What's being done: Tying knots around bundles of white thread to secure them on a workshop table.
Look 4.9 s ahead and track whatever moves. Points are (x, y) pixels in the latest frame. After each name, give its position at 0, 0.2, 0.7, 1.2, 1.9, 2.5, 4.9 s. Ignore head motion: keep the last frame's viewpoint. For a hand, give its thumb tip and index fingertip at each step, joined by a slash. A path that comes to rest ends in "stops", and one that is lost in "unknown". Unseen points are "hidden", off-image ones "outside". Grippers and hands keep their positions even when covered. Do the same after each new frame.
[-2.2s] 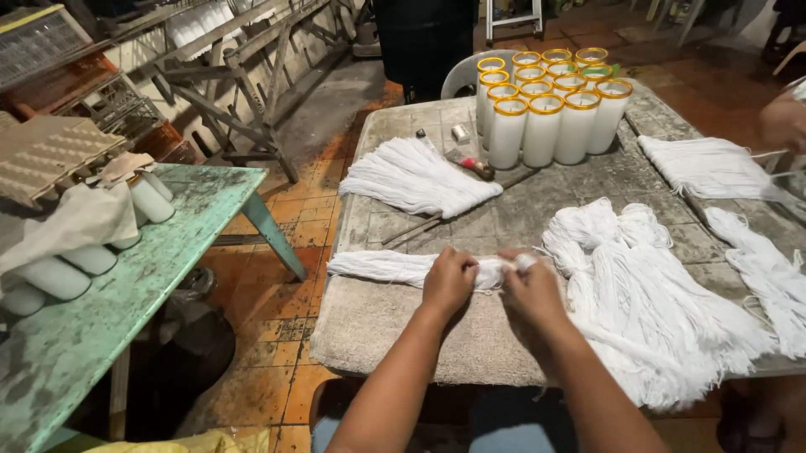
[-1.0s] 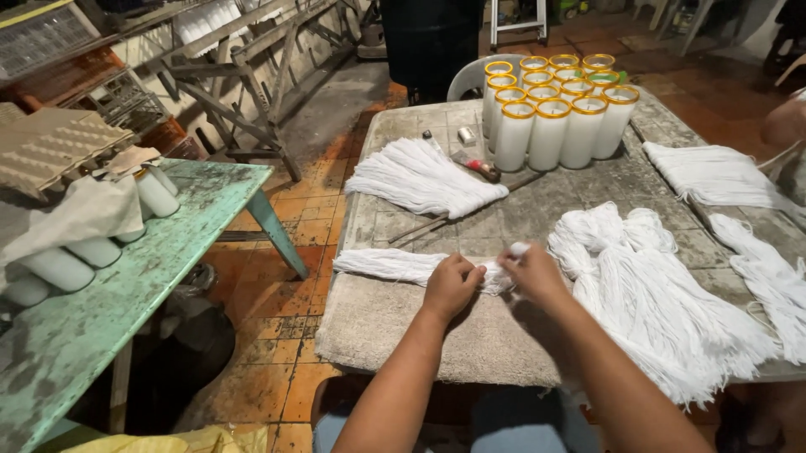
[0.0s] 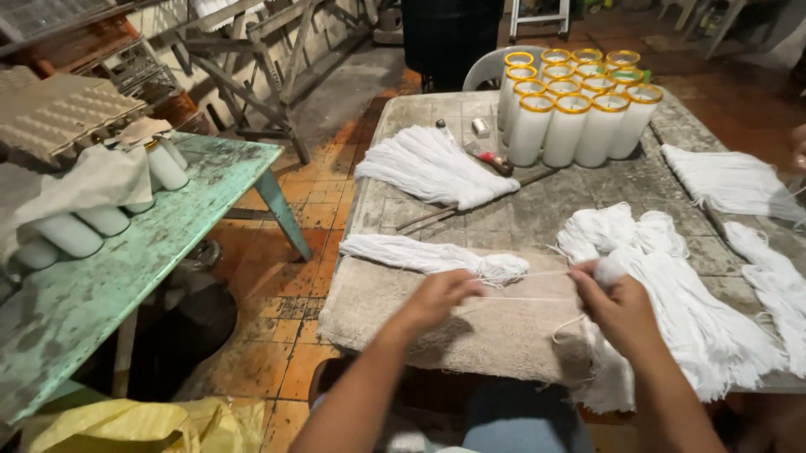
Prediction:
bunch of looped white threads: (609, 315) (613, 339) (618, 339) (611, 343) (656, 323) (556, 320) (589, 269)
single white thread: (529, 287) (496, 306) (500, 315) (492, 317) (511, 301) (434, 309) hidden
left hand: (480, 283)/(485, 295) (403, 292)/(398, 307) (411, 296)/(408, 294) (390, 305)/(388, 309) (391, 306)/(386, 307) (504, 315)/(502, 313) (498, 278)/(499, 273)
right hand: (575, 274)/(571, 280) (601, 305)/(599, 311) (603, 305)/(599, 318) (590, 311)/(589, 329) (636, 300)/(661, 286) (513, 309)/(513, 309) (544, 265)/(541, 254)

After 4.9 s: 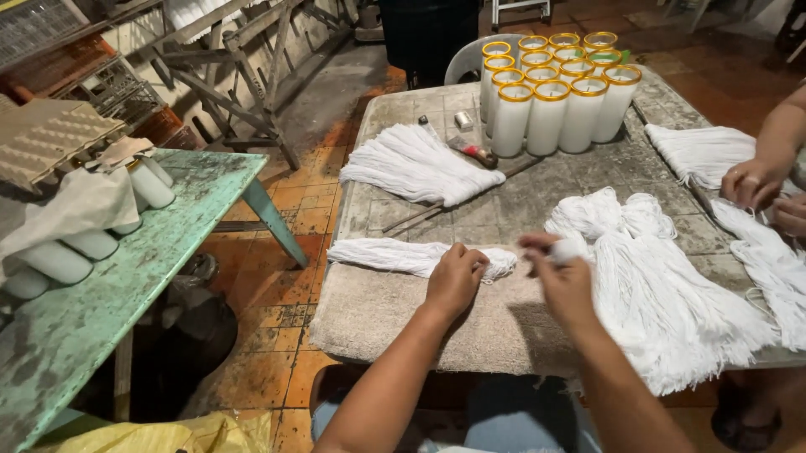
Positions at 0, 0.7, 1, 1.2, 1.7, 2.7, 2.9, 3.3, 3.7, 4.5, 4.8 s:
bunch of looped white threads: (573, 254) (519, 260) (514, 262) (551, 286) (620, 283) (600, 321) (602, 323) (602, 324) (602, 323) (599, 329) (507, 334)
single white thread: hidden hidden hidden hidden hidden (487, 303) (492, 303) (493, 305) (497, 303) (458, 291) (417, 292)
left hand: (485, 270)/(486, 264) (489, 275)/(487, 267) (484, 263)/(484, 259) (475, 253)/(470, 234) (478, 251)/(490, 244) (382, 288)/(384, 286) (398, 290)/(397, 288) (394, 296)/(392, 302) (398, 313)/(396, 313) (366, 289)/(367, 284) (481, 323)/(490, 295)
right hand: (528, 254)/(524, 243) (501, 265)/(488, 256) (486, 274)/(484, 266) (547, 242)/(539, 240) (623, 281)/(600, 269) (604, 279)/(604, 293) (603, 280)/(601, 292) (601, 281)/(600, 292) (603, 284)/(603, 300) (576, 299)/(577, 325) (474, 327)/(471, 316)

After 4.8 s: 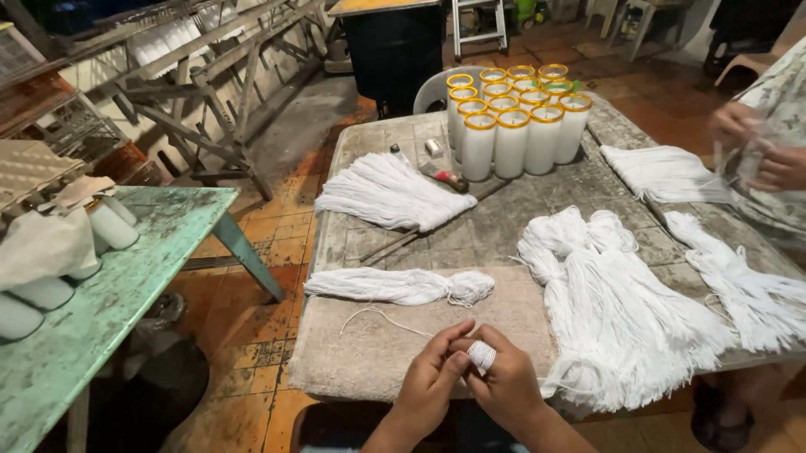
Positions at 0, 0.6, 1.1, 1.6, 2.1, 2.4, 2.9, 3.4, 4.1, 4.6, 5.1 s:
bunch of looped white threads: (489, 360) (479, 384) (504, 353) (510, 351) (483, 389) (648, 335) (493, 269) (483, 274) (664, 299) (568, 334) (551, 377)
single white thread: (397, 323) (387, 326) (375, 349) (381, 356) (382, 357) (502, 311) hidden hidden hidden hidden hidden
left hand: (463, 351)/(469, 322) (469, 368)/(472, 364) (454, 348)/(453, 342) (461, 350)/(459, 350) (468, 353)/(470, 352) (443, 316)/(444, 318) (448, 279)/(452, 272) (447, 275)/(448, 272) (442, 279)/(445, 271) (484, 285)/(495, 272) (402, 320)/(409, 330)
right hand: (456, 356)/(452, 344) (459, 361)/(451, 365) (469, 351)/(464, 353) (471, 350)/(470, 347) (461, 415)/(448, 366) (724, 256)/(733, 253) (464, 275)/(457, 266) (453, 281)/(456, 278) (659, 212)/(651, 221) (555, 320)/(540, 312) (549, 314)/(545, 318)

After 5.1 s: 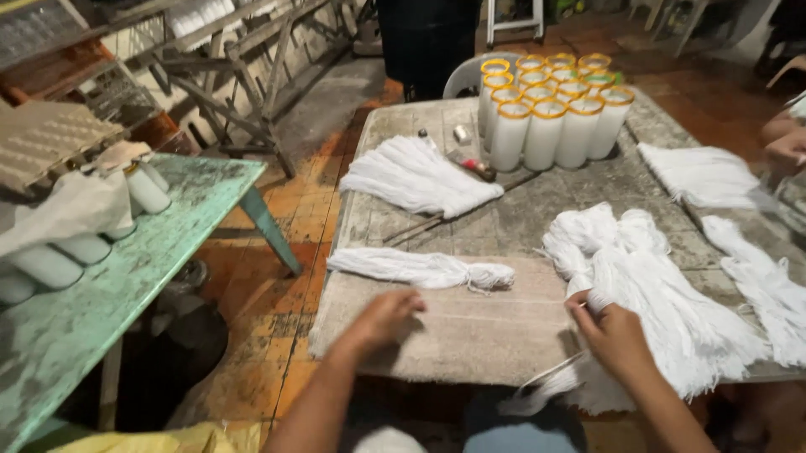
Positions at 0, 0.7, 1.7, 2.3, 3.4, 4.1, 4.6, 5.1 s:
bunch of looped white threads: (567, 371) (590, 362) (596, 357) (590, 339) (491, 388) (515, 368) (508, 362) (645, 355)
single white thread: (494, 310) (496, 323) (484, 316) (461, 332) (411, 331) (405, 327) (411, 331) (547, 318)
left hand: (421, 302)/(427, 312) (407, 305)/(404, 307) (374, 323)/(374, 323) (405, 306)/(405, 305) (493, 354)/(493, 352) (486, 342)/(482, 339) (485, 335)/(483, 333) (462, 318)/(461, 320)
right hand: (571, 308)/(566, 312) (584, 304)/(579, 307) (600, 302)/(595, 291) (549, 324)/(554, 286) (480, 345)/(470, 345) (493, 335)/(492, 333) (526, 324)/(498, 316) (677, 323)/(684, 293)

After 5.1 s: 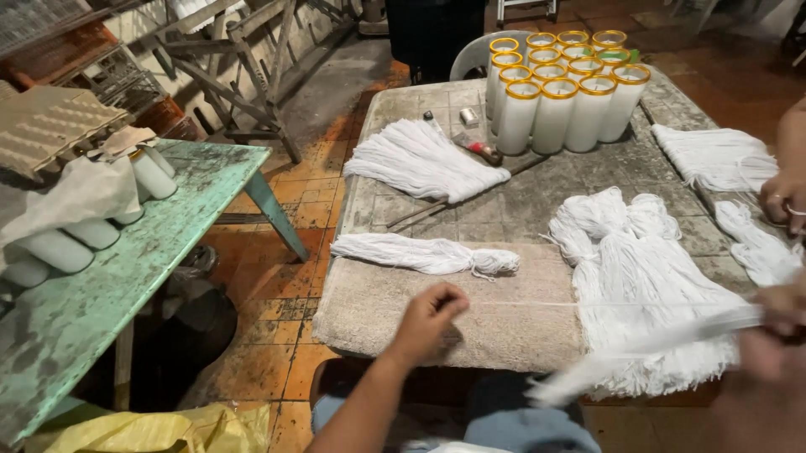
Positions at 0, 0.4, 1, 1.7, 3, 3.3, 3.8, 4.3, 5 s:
bunch of looped white threads: (655, 342) (594, 260) (544, 263) (538, 264) (607, 324) (589, 326) (594, 348) (592, 351) (591, 343)
single white thread: hidden hidden hidden hidden (536, 305) (534, 300) (481, 307) (483, 309) (492, 310)
left hand: (468, 303)/(467, 306) (500, 262)/(496, 256) (489, 258)/(490, 258) (490, 270)/(490, 266) (494, 252)/(509, 252) (508, 297)/(515, 309) (364, 284)/(366, 284) (379, 306)/(377, 301) (403, 295)/(401, 296)
right hand: (689, 310)/(698, 280) (548, 247)/(550, 242) (509, 269)/(508, 259) (510, 270)/(505, 257) (591, 294)/(587, 320) (569, 289)/(565, 306) (608, 301)/(607, 300) (607, 300)/(606, 299) (604, 299)/(600, 296)

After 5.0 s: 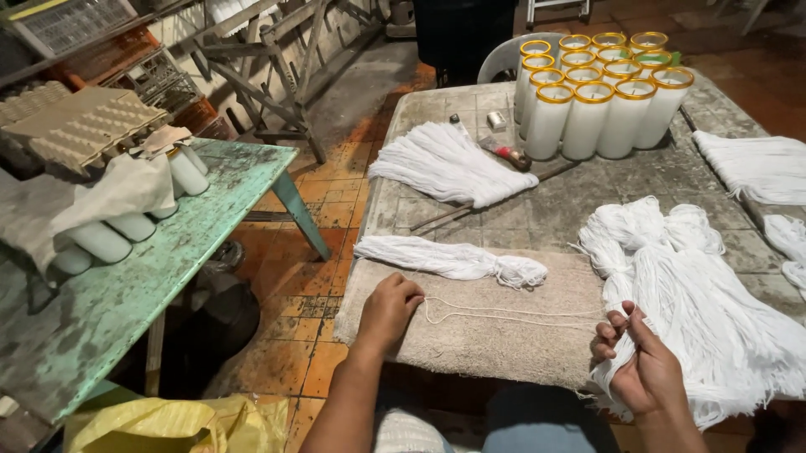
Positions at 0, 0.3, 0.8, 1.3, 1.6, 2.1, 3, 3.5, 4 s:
bunch of looped white threads: (617, 356) (644, 364) (585, 351) (582, 360) (527, 407) (569, 357) (567, 347) (611, 373) (678, 343)
single white thread: (514, 316) (525, 314) (501, 328) (459, 312) (456, 311) (448, 306) (442, 323) (545, 345) hidden
left hand: (423, 297)/(421, 298) (420, 299)/(416, 298) (480, 317)/(497, 302) (516, 346)/(513, 346) (528, 380)/(531, 377) (517, 344)/(516, 340) (516, 340)/(512, 343) (525, 348)/(522, 351) (520, 268)/(517, 264)
right hand: (633, 311)/(628, 307) (668, 317)/(661, 318) (552, 349)/(550, 341) (529, 345)/(526, 340) (510, 358)/(490, 351) (532, 352)/(527, 354) (535, 332)/(529, 341) (601, 363)/(590, 347) (609, 266)/(607, 267)

